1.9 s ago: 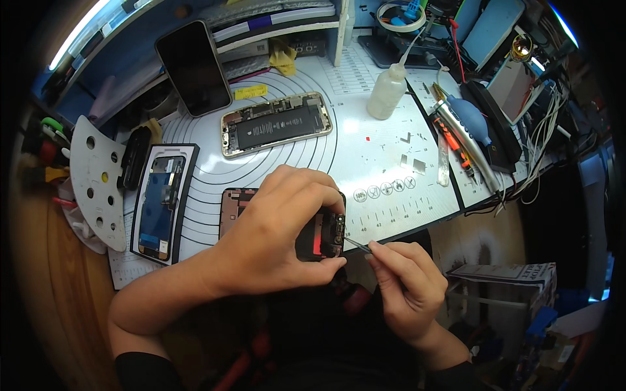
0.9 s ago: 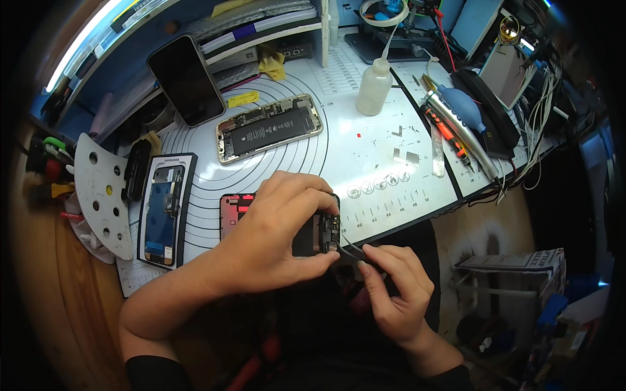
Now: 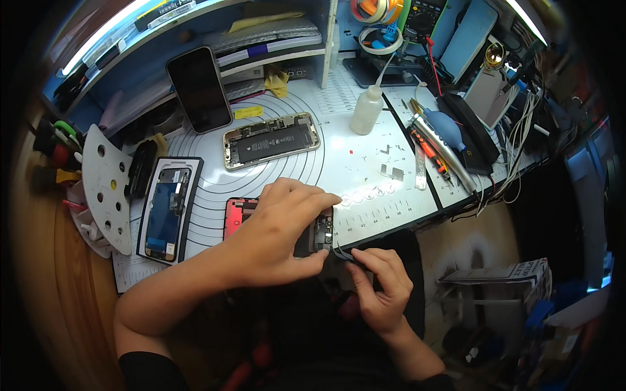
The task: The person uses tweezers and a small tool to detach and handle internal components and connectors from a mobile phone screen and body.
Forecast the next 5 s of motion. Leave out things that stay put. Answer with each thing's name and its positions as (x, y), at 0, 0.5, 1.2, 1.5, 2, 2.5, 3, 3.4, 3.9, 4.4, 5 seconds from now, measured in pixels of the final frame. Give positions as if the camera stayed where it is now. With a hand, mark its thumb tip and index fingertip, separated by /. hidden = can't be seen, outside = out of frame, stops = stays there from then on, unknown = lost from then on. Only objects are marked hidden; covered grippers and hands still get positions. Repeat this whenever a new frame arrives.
black curved tweezers: (357, 260) (356, 258) (353, 264) (351, 267) (349, 266) (349, 266) (350, 267) (344, 267) (338, 268) (334, 266) (330, 279)
left hand: (317, 251)/(332, 208) (318, 250)/(334, 207) (306, 246)/(331, 207) (304, 246)/(329, 205) (304, 246)/(328, 209) (307, 248)/(322, 218) (309, 246)/(323, 221) unknown
right hand: (349, 265)/(354, 251) (351, 261)/(354, 249) (349, 270)/(355, 254) (346, 274)/(352, 254) (346, 273)/(350, 255) (345, 272)/(350, 255) (346, 276)/(352, 258) (341, 278)/(347, 257) (339, 275)/(339, 263) (330, 273)/(334, 263) (323, 288)/(330, 279)

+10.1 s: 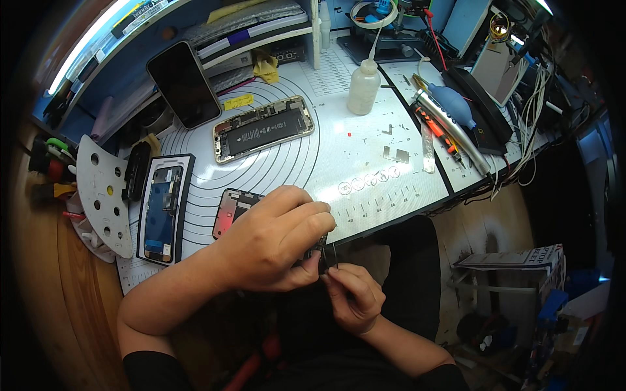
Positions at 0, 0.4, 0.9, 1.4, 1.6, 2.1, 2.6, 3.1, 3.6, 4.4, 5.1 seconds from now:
black curved tweezers: (332, 268) (332, 271) (340, 268) (337, 265) (338, 264) (336, 266) (334, 275) (328, 272) (328, 270) (328, 268) (352, 267)
right hand: (320, 276)/(331, 267) (324, 279)/(332, 270) (336, 279)/(340, 265) (335, 274)/(338, 261) (334, 273)/(337, 260) (333, 274)/(336, 262) (328, 285)/(333, 273) (320, 283)/(327, 270) (318, 280)/(326, 267) (319, 279)/(327, 266) (344, 275)/(352, 259)

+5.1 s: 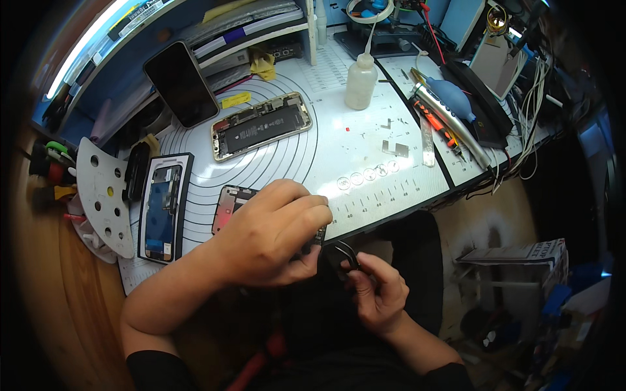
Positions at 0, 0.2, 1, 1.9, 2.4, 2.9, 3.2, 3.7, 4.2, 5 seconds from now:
black curved tweezers: (352, 263) (361, 249) (352, 244) (347, 251) (356, 255) (352, 264) (351, 263) (350, 265) (349, 263) (345, 261)
left hand: (306, 244)/(326, 217) (307, 233)/(321, 204) (309, 238)/(327, 212) (304, 240)/(326, 215) (305, 243)/(325, 211) (296, 241)/(326, 201) (301, 237)/(327, 203) stops
right hand: (345, 272)/(352, 255) (359, 255)/(359, 235) (358, 254)/(352, 237) (344, 261)/(345, 247) (349, 264)/(356, 247) (346, 275)/(350, 255) (346, 275)/(351, 254) (346, 276)/(351, 254) (345, 276)/(350, 253) (342, 271)/(346, 250)

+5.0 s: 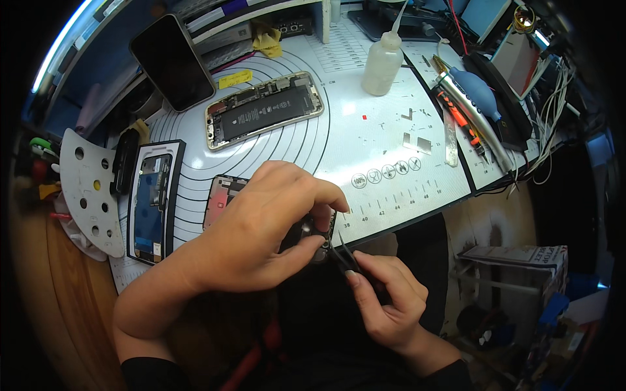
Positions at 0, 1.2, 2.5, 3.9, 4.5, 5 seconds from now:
black curved tweezers: (355, 266) (355, 264) (352, 264) (354, 264) (405, 238) (384, 229)
left hand: (311, 238)/(339, 209) (309, 234)/(334, 205) (311, 239)/(338, 202) (305, 232)/(336, 177) (311, 234)/(336, 185) (314, 259)/(328, 206)
right hand: (351, 275)/(357, 254) (351, 275)/(358, 253) (345, 271)/(353, 248) (352, 275)/(357, 254) (402, 247)/(400, 225) (408, 238)/(378, 221)

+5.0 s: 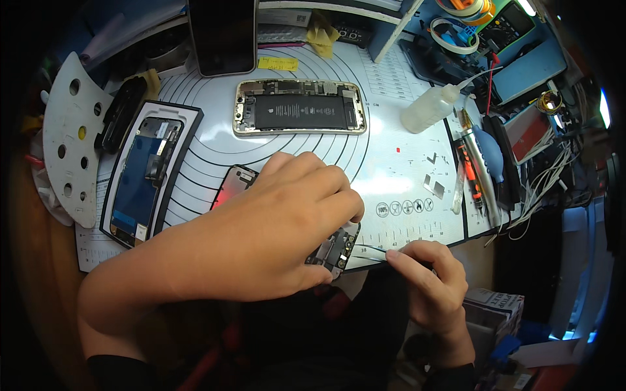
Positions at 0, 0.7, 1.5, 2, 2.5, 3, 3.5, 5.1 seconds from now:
black curved tweezers: (386, 256) (381, 269) (363, 274) (360, 275) (366, 276) (366, 276) (360, 276) (359, 275)
left hand: (319, 275)/(350, 227) (310, 278)/(348, 235) (304, 285)/(334, 246) (304, 284)/(332, 245) (306, 284)/(333, 247) (310, 281)/(334, 244) unknown
right hand: (403, 268)/(388, 250) (385, 281)/(389, 262) (359, 287)/(369, 271) (354, 284)/(366, 273) (365, 283)/(375, 272) (363, 284)/(372, 274) (358, 282)/(367, 271) (355, 282)/(364, 271)

